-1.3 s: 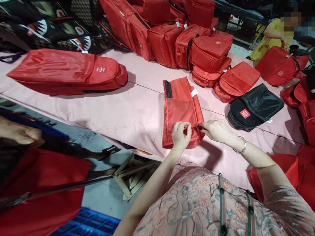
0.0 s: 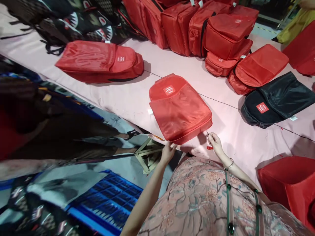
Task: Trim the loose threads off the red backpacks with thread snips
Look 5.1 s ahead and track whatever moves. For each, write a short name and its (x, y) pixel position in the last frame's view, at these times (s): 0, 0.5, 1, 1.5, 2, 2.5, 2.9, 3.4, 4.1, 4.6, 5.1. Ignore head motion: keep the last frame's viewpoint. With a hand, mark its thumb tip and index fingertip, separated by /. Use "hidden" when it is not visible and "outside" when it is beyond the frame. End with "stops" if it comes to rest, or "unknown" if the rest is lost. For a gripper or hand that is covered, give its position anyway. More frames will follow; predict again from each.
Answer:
red backpack: (180, 109) (173, 108) (173, 107) (173, 106) (174, 108) (174, 108) (175, 109) (174, 112) (201, 113) (203, 112) (204, 110)
thread snips: (209, 136) (200, 133) (195, 132) (194, 132) (199, 130) (196, 130) (194, 130) (196, 132) (247, 126) (211, 134) (227, 122)
left hand: (176, 143)/(175, 137) (183, 136)/(185, 134) (186, 132)/(188, 132) (186, 131)/(188, 132) (192, 136)/(192, 135) (192, 134)/(192, 136) (192, 134)/(192, 136) (159, 136)/(159, 130) (177, 131)/(179, 130) (183, 135)/(184, 136) (203, 138)/(204, 138)
right hand: (211, 135)/(208, 136) (197, 134)/(198, 134) (192, 134)/(194, 131) (192, 133)/(193, 132) (197, 132)/(201, 132) (193, 132)/(196, 131) (193, 132)/(194, 131) (197, 132)/(199, 135) (247, 120)/(247, 122) (206, 134)/(210, 139) (226, 121)/(227, 122)

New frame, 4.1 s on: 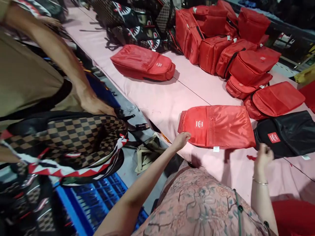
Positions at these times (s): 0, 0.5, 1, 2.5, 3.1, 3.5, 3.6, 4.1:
thread snips: (260, 151) (222, 149) (240, 142) (225, 157) (228, 153) (218, 138) (215, 136) (209, 132)
left hand: (191, 138)/(193, 138) (194, 143)/(194, 145) (212, 152)/(212, 152) (216, 149)/(215, 149) (216, 147)/(216, 147) (204, 128)/(205, 127) stops
right hand: (262, 146)/(260, 147) (217, 148)/(219, 154) (239, 141)/(239, 142) (223, 158)/(224, 156) (227, 153)/(226, 155) (217, 139)/(219, 138) (214, 136)/(216, 136) (209, 133)/(211, 133)

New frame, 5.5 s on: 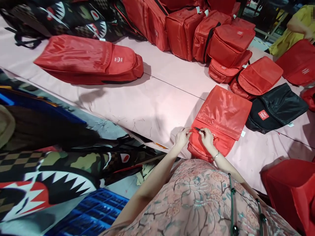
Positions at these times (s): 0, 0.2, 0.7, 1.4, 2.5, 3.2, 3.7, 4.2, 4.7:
red backpack: (220, 122) (220, 122) (220, 122) (220, 122) (220, 122) (221, 122) (221, 123) (219, 123) (215, 115)
thread snips: (199, 130) (197, 132) (195, 133) (201, 142) (199, 142) (198, 143) (203, 142) (227, 142) (227, 137)
left hand: (190, 133)/(191, 130) (188, 131)/(190, 132) (188, 131)/(189, 133) (188, 142)/(189, 142) (190, 144)/(191, 142) (189, 143)/(189, 143) (190, 142)/(189, 144) (193, 139)/(194, 142) (193, 134)/(194, 139)
right hand: (201, 132)/(200, 130) (199, 133)/(199, 132) (196, 134)/(196, 133) (202, 144)/(202, 142) (200, 144)/(200, 142) (200, 144)/(199, 144) (204, 145)/(204, 143) (227, 143)/(226, 140) (230, 136)/(226, 137)

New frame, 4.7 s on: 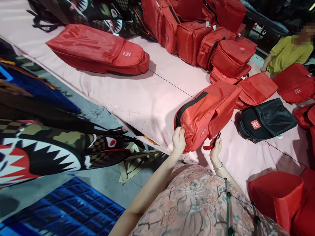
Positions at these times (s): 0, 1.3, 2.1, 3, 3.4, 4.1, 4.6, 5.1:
red backpack: (207, 115) (213, 113) (213, 113) (214, 113) (214, 113) (194, 120) stops
thread snips: (217, 139) (197, 145) (194, 145) (194, 141) (218, 141) (221, 134) (220, 137) (228, 135)
left hand: (183, 130)/(183, 135) (189, 137)/(190, 136) (189, 138)/(189, 137) (187, 138)/(188, 138) (197, 129)/(201, 121) (199, 127)/(203, 122) (199, 130)/(202, 131) (210, 129)/(210, 126)
right hand: (219, 139)/(216, 140) (198, 144)/(195, 149) (196, 141)/(193, 147) (195, 143)/(193, 147) (221, 139)/(214, 141) (218, 134)/(217, 130) (219, 138)/(217, 135) (226, 138)/(226, 135)

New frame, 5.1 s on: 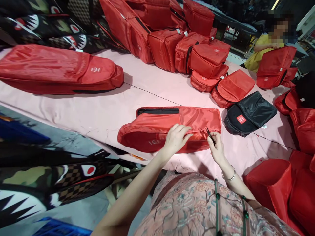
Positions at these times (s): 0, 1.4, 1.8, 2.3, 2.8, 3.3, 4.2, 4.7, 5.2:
red backpack: (172, 129) (172, 129) (172, 129) (172, 129) (171, 129) (176, 126) (155, 127) (153, 129) (152, 129)
thread snips: (210, 136) (202, 133) (201, 133) (208, 132) (220, 111) (207, 145) (191, 131) (183, 134) (181, 134)
left hand: (192, 133)/(192, 130) (190, 128)/(192, 130) (191, 128)/(192, 130) (190, 131)/(192, 132) (177, 152)/(175, 144) (166, 125)/(161, 117) (179, 140)/(174, 134) (165, 135)/(167, 137) (166, 136)/(168, 137)
right hand: (208, 139)/(209, 136) (203, 137)/(202, 134) (203, 136)/(202, 134) (208, 135)/(208, 131) (217, 110)/(216, 112) (202, 146)/(203, 148) (189, 134)/(191, 134) (182, 137)/(185, 136) (180, 136)/(183, 135)

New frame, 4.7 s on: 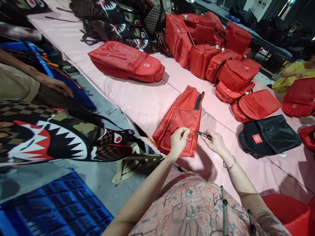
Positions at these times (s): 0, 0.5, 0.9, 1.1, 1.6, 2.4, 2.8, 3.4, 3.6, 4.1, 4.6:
red backpack: (181, 122) (180, 122) (180, 122) (180, 122) (181, 122) (185, 121) (185, 121) (184, 121) (184, 121) (185, 121) (186, 116)
thread snips: (203, 134) (201, 133) (203, 135) (201, 136) (201, 136) (204, 137) (202, 138) (201, 138) (200, 139) (211, 147) (203, 151)
left hand: (188, 130)/(189, 132) (189, 131)/(189, 133) (188, 130)/(188, 131) (188, 130)/(188, 131) (188, 132)/(189, 135) (192, 136)/(191, 138) (194, 136)/(192, 138) (193, 136)/(192, 137) (193, 136)/(191, 137) (185, 153)/(187, 137) (183, 142)/(188, 132)
right hand: (202, 137)/(203, 137) (200, 135)/(202, 135) (202, 136)/(203, 137) (201, 138)/(203, 137) (201, 137)/(202, 138) (203, 140)/(203, 138) (202, 140)/(202, 138) (202, 142)/(202, 140) (200, 142)/(201, 140) (207, 146)/(205, 148) (199, 150)/(197, 150)

